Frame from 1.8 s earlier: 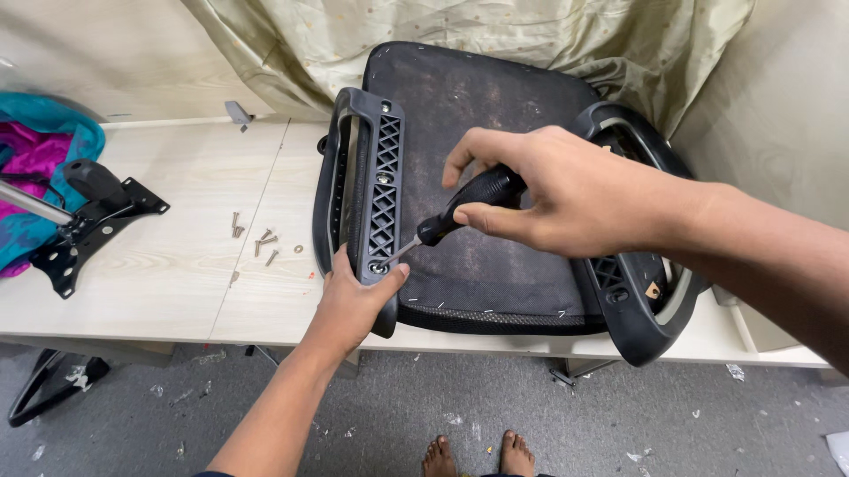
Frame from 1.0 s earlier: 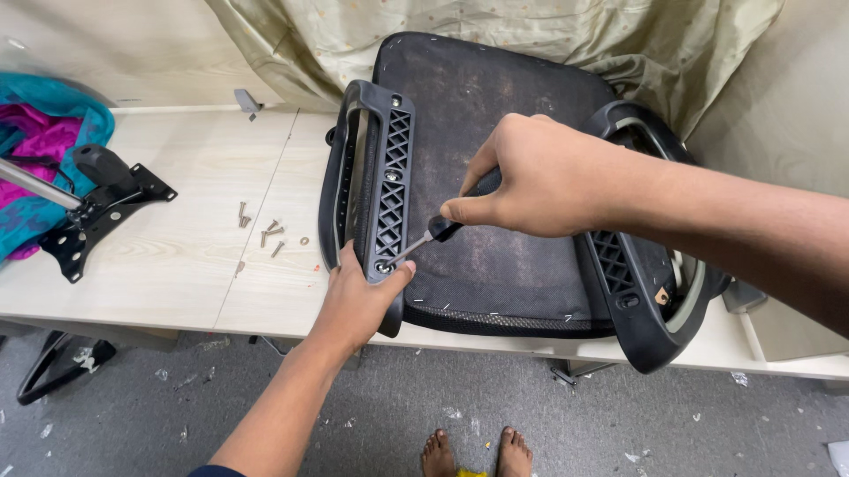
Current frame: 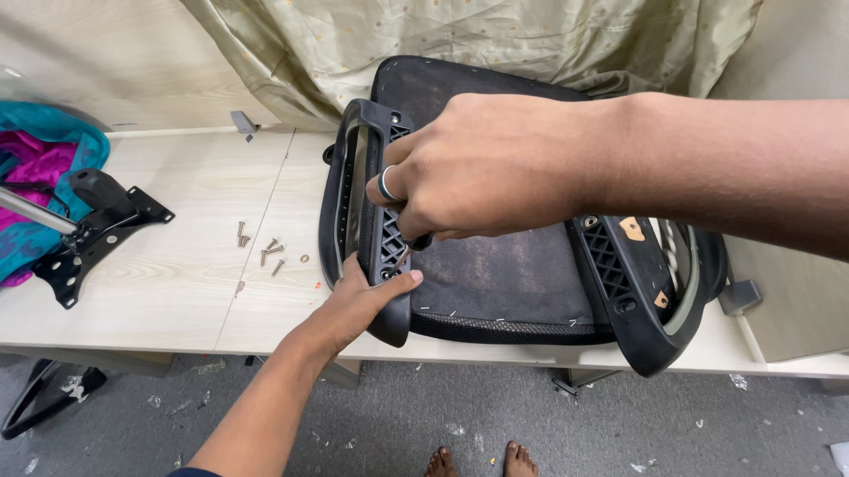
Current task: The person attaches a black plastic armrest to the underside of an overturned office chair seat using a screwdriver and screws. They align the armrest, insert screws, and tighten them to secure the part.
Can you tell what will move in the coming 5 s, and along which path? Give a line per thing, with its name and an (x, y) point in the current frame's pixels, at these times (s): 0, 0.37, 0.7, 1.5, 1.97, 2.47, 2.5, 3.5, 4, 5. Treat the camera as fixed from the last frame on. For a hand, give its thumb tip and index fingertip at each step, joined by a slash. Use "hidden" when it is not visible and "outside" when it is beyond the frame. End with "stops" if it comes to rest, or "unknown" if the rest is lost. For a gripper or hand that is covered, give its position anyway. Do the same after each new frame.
black-handled screwdriver: (419, 241) (419, 242) (407, 255) (404, 240) (428, 236) (412, 258) (412, 259) (421, 243) (401, 256) (424, 243)
left hand: (418, 277)/(376, 258) (419, 276)/(383, 258) (419, 280)/(374, 265) (420, 276)/(360, 265) (419, 272)/(362, 264) (419, 272)/(363, 264) (419, 271)/(362, 264) (420, 273)/(349, 255) (420, 289)/(353, 234) (416, 282)/(355, 233)
right hand: (427, 228)/(421, 216) (442, 225)/(426, 217) (425, 240)/(425, 233) (431, 214)/(427, 224) (457, 230)/(459, 223) (437, 225)/(448, 220) (434, 226)/(445, 220) (439, 228)/(442, 237) (423, 260)/(431, 237) (441, 242)/(431, 232)

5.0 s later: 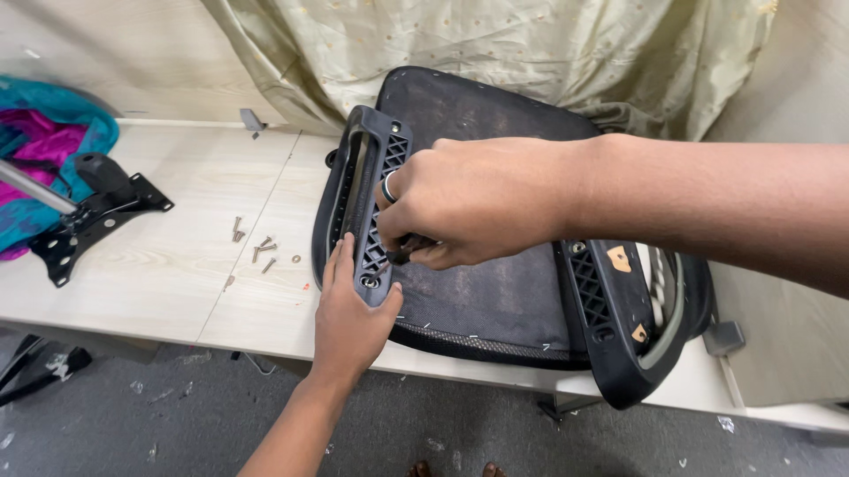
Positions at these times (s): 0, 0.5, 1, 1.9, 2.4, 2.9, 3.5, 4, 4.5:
black-handled screwdriver: (402, 250) (405, 242) (417, 232) (468, 231) (525, 193) (554, 172) (627, 183) (651, 229) (655, 238)
left hand: (399, 287)/(345, 235) (401, 280)/(348, 239) (403, 283)/(348, 242) (398, 280)/(348, 235) (386, 224)/(363, 199) (447, 186)/(443, 168) (505, 216)/(499, 198) (608, 240)/(552, 224) (587, 245)/(554, 221)
right hand: (419, 251)/(410, 240) (414, 248)/(422, 229) (422, 233)/(417, 228) (500, 244)/(494, 233) (527, 211)/(539, 210) (553, 186)/(565, 180) (615, 185)/(624, 187) (634, 233)/(640, 250) (635, 236)/(629, 260)

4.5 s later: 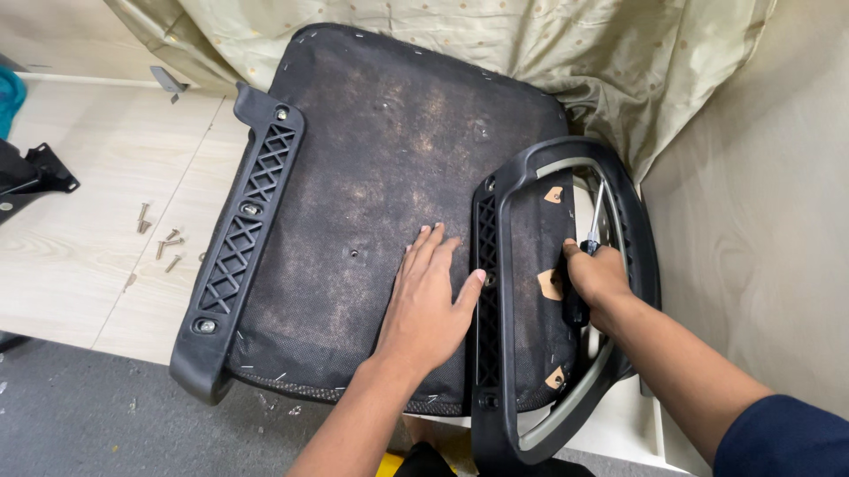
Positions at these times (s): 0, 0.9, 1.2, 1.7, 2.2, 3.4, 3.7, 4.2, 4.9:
black-handled screwdriver: (590, 244) (440, 162) (282, 159) (126, 145) (129, 163) (141, 131) (215, 131) (345, 156) (610, 225)
silver screw: (172, 264) (172, 264) (172, 264) hidden hidden (148, 213) (121, 152) (222, 120) hidden
left hand: (478, 274)/(450, 238) (294, 192)/(291, 166) (144, 170)/(148, 150) (127, 208)/(140, 196) (163, 252)/(157, 235) (146, 210)/(149, 208) (122, 147)/(124, 139) (229, 109)/(225, 96) (471, 205)/(457, 234)
right hand: (567, 241)/(561, 266) (422, 162)/(428, 157) (251, 167)/(268, 171) (97, 145)/(119, 155) (99, 167)/(124, 182) (104, 125)/(129, 123) (181, 114)/(197, 115) (314, 130)/(327, 115) (586, 219)/(600, 223)

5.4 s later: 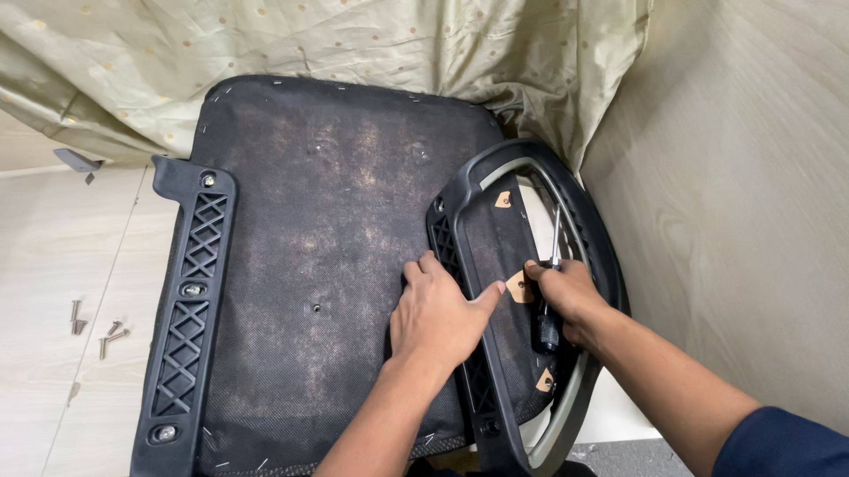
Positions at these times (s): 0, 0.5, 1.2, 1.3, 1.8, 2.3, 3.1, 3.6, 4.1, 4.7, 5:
black-handled screwdriver: (550, 285) (553, 285) (550, 290) (549, 290) (550, 288) (553, 286) (550, 291) (556, 283) (552, 282) (568, 268) (582, 268)
black chair seat: (352, 258) (352, 258) (352, 258) (352, 258) (354, 262) (357, 265) (352, 264) (337, 258) (325, 256) (331, 250) (329, 242)
black plastic armrest: (462, 299) (461, 299) (466, 302) (466, 302) (466, 302) (466, 302) (466, 302) (475, 303) (505, 284) (529, 263) (542, 246)
black plastic armrest: (194, 289) (194, 289) (194, 289) (194, 289) (199, 302) (197, 306) (146, 265) stops
left hand: (501, 289)/(426, 262) (489, 287)/(425, 258) (320, 217)/(288, 196) (277, 211)/(242, 188) (256, 225)/(203, 188) (250, 222)/(183, 187) (316, 238)/(301, 212) (498, 292)/(441, 289) (532, 279)/(467, 266) (563, 263)/(490, 231) (578, 243)/(508, 213)
right hand: (530, 262)/(532, 276) (540, 277)/(534, 278) (534, 282)/(527, 279) (535, 282)/(528, 280) (536, 282)/(528, 277) (538, 279)/(534, 276) (535, 286)/(530, 284) (537, 273)/(540, 278) (537, 268)/(525, 278) (549, 249)/(529, 258) (556, 236)/(541, 239)

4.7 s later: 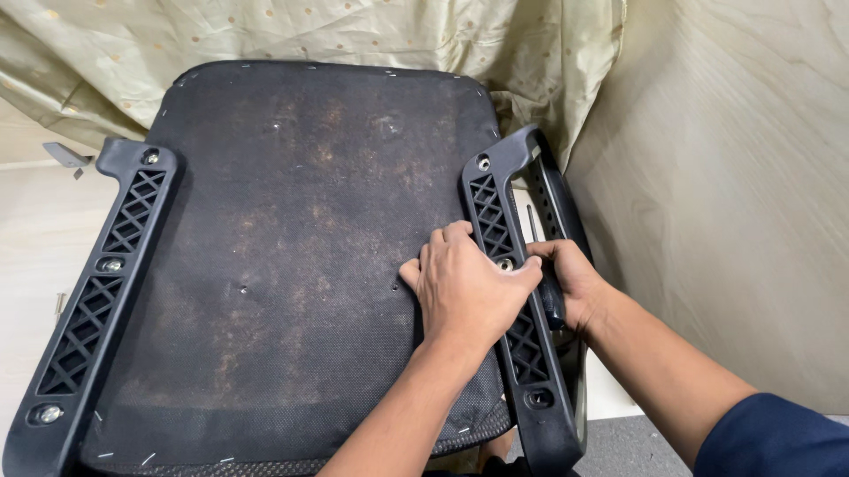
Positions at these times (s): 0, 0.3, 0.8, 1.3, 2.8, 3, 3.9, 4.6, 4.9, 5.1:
black-handled screwdriver: (545, 272) (557, 271) (561, 252) (569, 239) (567, 241) (567, 243) (563, 234) stops
black chair seat: (312, 249) (309, 241) (315, 227) (316, 210) (319, 202) stops
black plastic armrest: (505, 265) (517, 248) (520, 239) (522, 230) (521, 242) (520, 241) (520, 237) (514, 235) stops
left hand: (534, 263)/(466, 232) (548, 244)/(482, 214) (555, 190)/(485, 164) (545, 172)/(475, 134) (501, 154)/(464, 133) (503, 152)/(463, 132) (502, 160)/(463, 135) (486, 150)/(455, 126) (455, 112)/(438, 69) (488, 92)/(483, 52)
right hand: (528, 253)/(508, 261) (533, 239)/(518, 242) (540, 230)/(522, 239) (544, 213)/(522, 224) (531, 179)/(508, 213) (531, 184)/(506, 220) (520, 173)/(505, 209) (521, 173)/(505, 208) (518, 179)/(504, 213) (518, 180)/(504, 212)

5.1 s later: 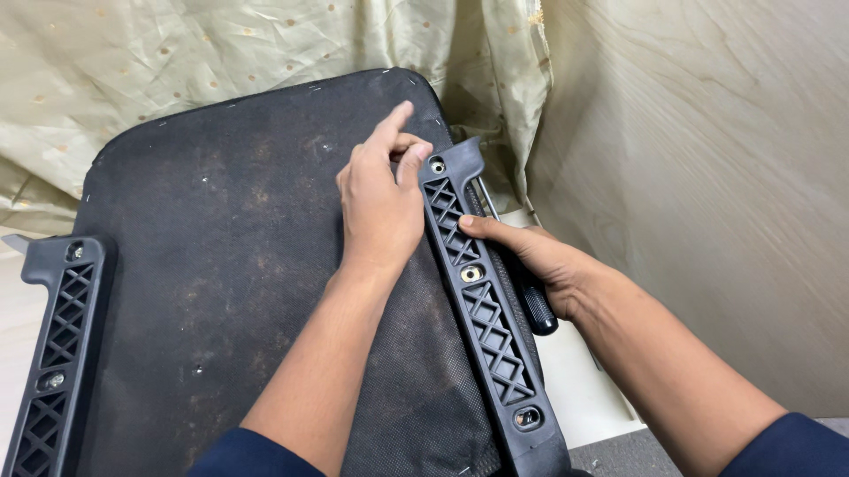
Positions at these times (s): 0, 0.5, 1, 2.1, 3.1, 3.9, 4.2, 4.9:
left hand: (418, 151)/(407, 115) (409, 146)/(408, 131) (431, 150)/(429, 138) (438, 158)/(445, 151) (439, 157)/(440, 149) (442, 159)/(440, 147) (438, 157)/(435, 138) (436, 153)/(434, 145)

